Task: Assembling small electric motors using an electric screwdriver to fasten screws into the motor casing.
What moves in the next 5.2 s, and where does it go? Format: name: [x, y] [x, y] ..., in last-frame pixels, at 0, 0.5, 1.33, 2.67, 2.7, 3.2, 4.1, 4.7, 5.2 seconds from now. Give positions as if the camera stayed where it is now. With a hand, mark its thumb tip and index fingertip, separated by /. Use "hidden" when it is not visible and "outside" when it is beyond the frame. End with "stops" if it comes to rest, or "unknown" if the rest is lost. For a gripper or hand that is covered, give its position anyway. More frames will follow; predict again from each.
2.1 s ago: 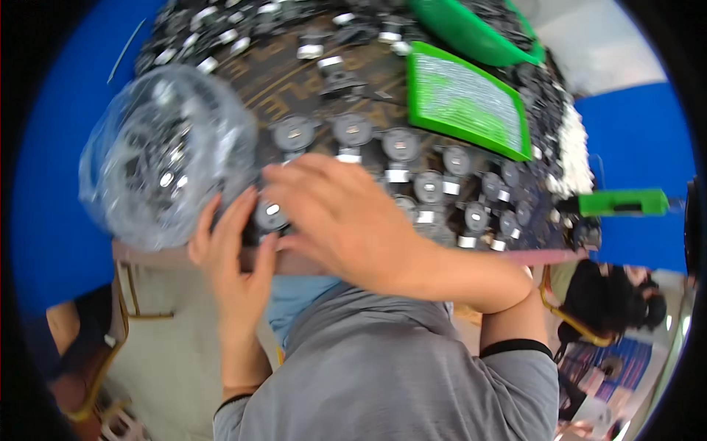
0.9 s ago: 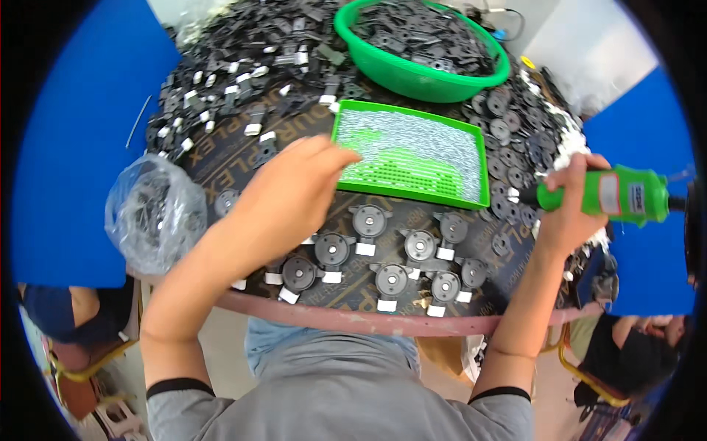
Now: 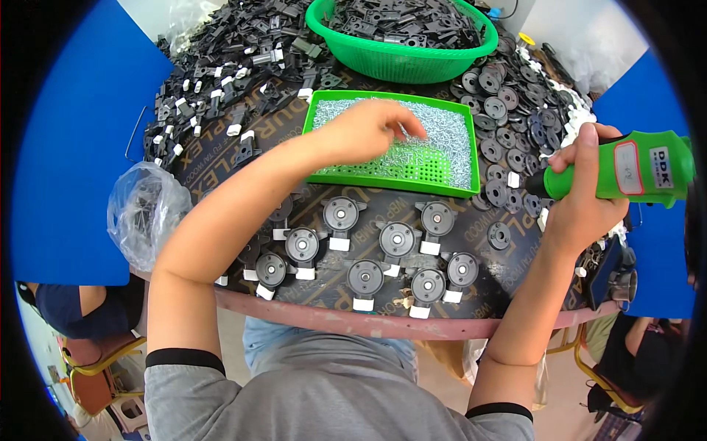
green electric screwdriver: [614, 171] [615, 171] [603, 165] [604, 172] [603, 172] [612, 170] [610, 172] [610, 171] [600, 160]
left hand: [391, 144]/[424, 143] [396, 135]/[425, 126] [405, 150]/[423, 150] [400, 129]/[425, 134] [411, 133]/[434, 137] [368, 126]/[357, 150] [399, 81]/[410, 126] [387, 191]/[389, 185] [409, 197]/[408, 176]
right hand: [582, 124]/[589, 121] [579, 124]/[585, 121] [563, 126]/[569, 119] [567, 124]/[572, 120] [568, 126]/[571, 122] [579, 127]/[583, 122] [577, 129]/[583, 125] [583, 131]/[588, 129] [571, 123]/[575, 120]

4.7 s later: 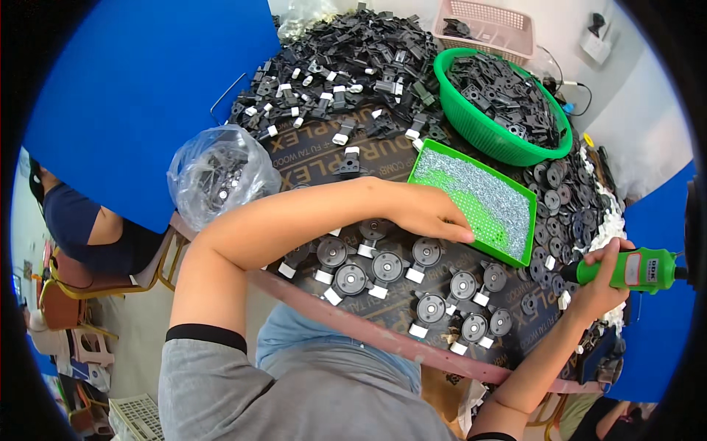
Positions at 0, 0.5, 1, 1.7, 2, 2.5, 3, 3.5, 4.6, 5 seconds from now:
green electric screwdriver: [623, 269] [618, 260] [617, 256] [615, 243] [616, 225] [578, 216] [579, 220] [580, 226] [596, 285] [596, 286]
left hand: [466, 243]/[461, 238] [475, 252]/[475, 235] [475, 232]/[465, 222] [409, 250]/[423, 227] [395, 363]/[407, 359] [403, 361]/[414, 358] [405, 358]/[416, 354] [403, 359]/[412, 356] [485, 292]/[491, 270] [485, 292]/[490, 270]
right hand: [613, 237]/[617, 236] [607, 230]/[610, 227] [605, 229]/[607, 228] [598, 219]/[606, 215] [591, 193]/[599, 191] [547, 194]/[559, 186] [551, 195]/[562, 189] [551, 201]/[564, 196] [560, 253]/[576, 242] [560, 255]/[577, 243]

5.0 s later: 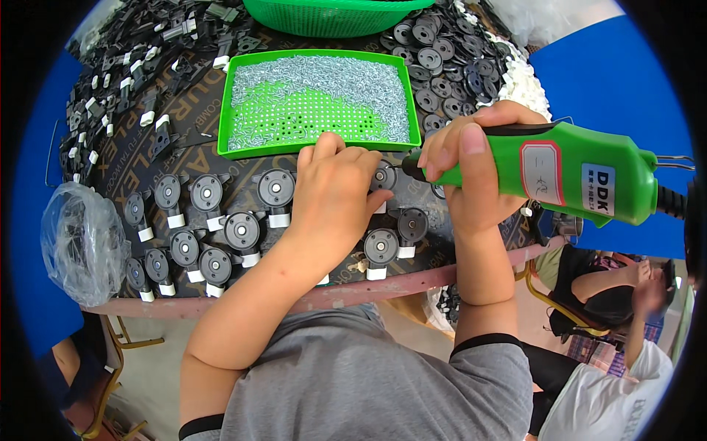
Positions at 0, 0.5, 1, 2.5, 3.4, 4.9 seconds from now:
green electric screwdriver: [536, 166] [528, 130] [495, 75] [523, 152] [531, 155] [478, 66]
left hand: [380, 196]/[375, 169] [379, 193]/[373, 169] [382, 201]/[374, 155] [378, 189]/[372, 159] [385, 197]/[377, 155] [380, 194]/[366, 154]
right hand: [460, 131]/[483, 106] [444, 106]/[467, 87] [419, 61]/[435, 40] [481, 135]/[496, 101] [455, 126]/[479, 94] [407, 48]/[422, 33]

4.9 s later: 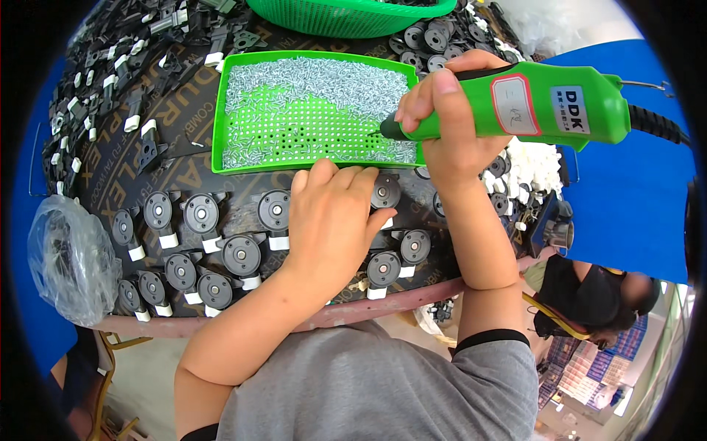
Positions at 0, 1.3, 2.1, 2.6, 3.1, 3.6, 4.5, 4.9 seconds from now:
green electric screwdriver: [510, 106] [536, 246] [562, 266] [562, 270] [536, 245] [571, 212] [504, 118] [548, 179]
left hand: [383, 213]/[372, 172] [383, 210]/[373, 185] [393, 218]/[392, 208] [396, 223]/[395, 201] [382, 213]/[383, 172] [382, 213]/[381, 174] [340, 250]/[337, 206] [349, 248]/[341, 206]
right hand: [437, 73]/[454, 56] [475, 221]/[498, 192] [565, 273]/[581, 233] [559, 278]/[578, 235] [488, 213]/[506, 188] [564, 178]/[565, 141] [435, 81]/[453, 64] [534, 131]/[532, 103]

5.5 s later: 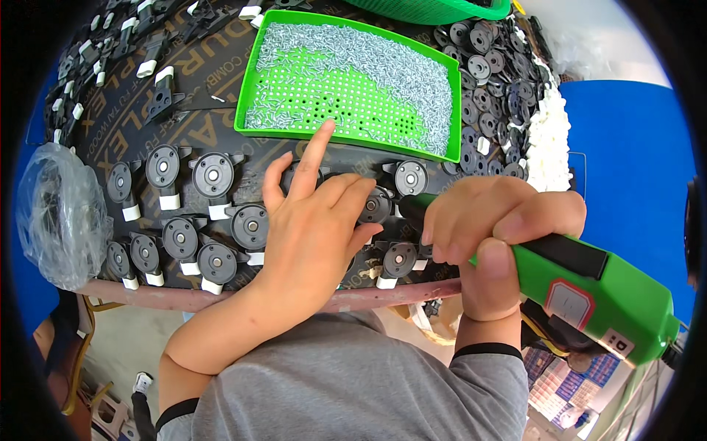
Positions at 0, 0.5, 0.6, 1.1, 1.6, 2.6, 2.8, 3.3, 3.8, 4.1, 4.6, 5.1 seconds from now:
green electric screwdriver: [552, 270] [567, 147] [548, 131] [575, 166] [550, 283] [560, 295] [568, 302] [563, 311] [545, 284] [536, 269] [566, 242] [551, 143]
left hand: [366, 228]/[370, 186] [373, 232]/[367, 186] [374, 232]/[366, 184] [368, 230]/[362, 185] [366, 224]/[364, 189] [365, 214]/[370, 203] [370, 217]/[380, 204] [377, 219]/[390, 205] [365, 231]/[371, 178] [368, 224]/[366, 186] [378, 227]/[369, 183] [381, 234]/[370, 181]
right hand: [490, 257]/[516, 217] [523, 93]/[533, 74] [493, 83]/[512, 66] [545, 119]/[558, 93] [478, 254]/[513, 210] [564, 332]/[601, 282] [592, 362]/[623, 318] [587, 383]/[622, 335] [534, 297]/[567, 245] [488, 262]/[516, 218] [569, 221]/[577, 170] [495, 89]/[514, 73]

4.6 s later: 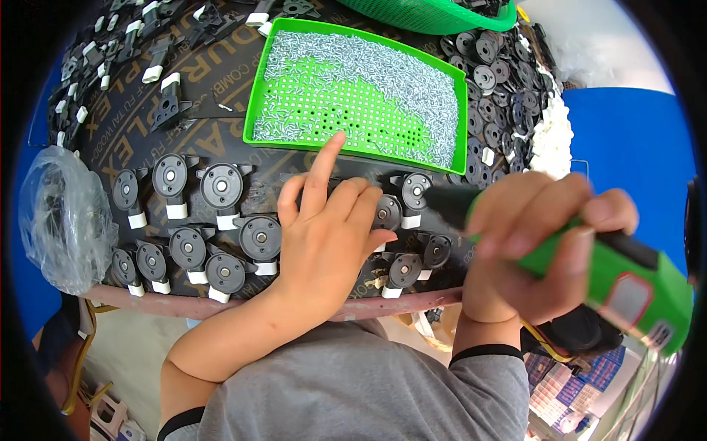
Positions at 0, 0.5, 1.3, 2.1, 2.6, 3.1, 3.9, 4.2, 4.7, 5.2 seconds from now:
green electric screwdriver: [569, 259] [556, 160] [535, 306] [544, 294] [585, 193] [598, 161] [602, 170] [581, 171] [569, 168] [588, 220]
left hand: [385, 237]/[377, 194] [388, 244]/[378, 192] [367, 235]/[383, 193] [379, 239]/[381, 228] [314, 156]/[324, 111] [406, 202]/[413, 143] [366, 190]/[386, 151] [376, 195]/[392, 151] [354, 190]/[365, 126] [315, 260]/[330, 198]
right hand: [573, 240]/[582, 191] [504, 106]/[523, 90] [475, 316]/[516, 273] [540, 333]/[571, 289] [581, 160]/[590, 130] [575, 107]/[579, 85] [577, 124]/[588, 100] [530, 129]/[549, 96] [501, 123]/[523, 97] [589, 201]/[595, 136]

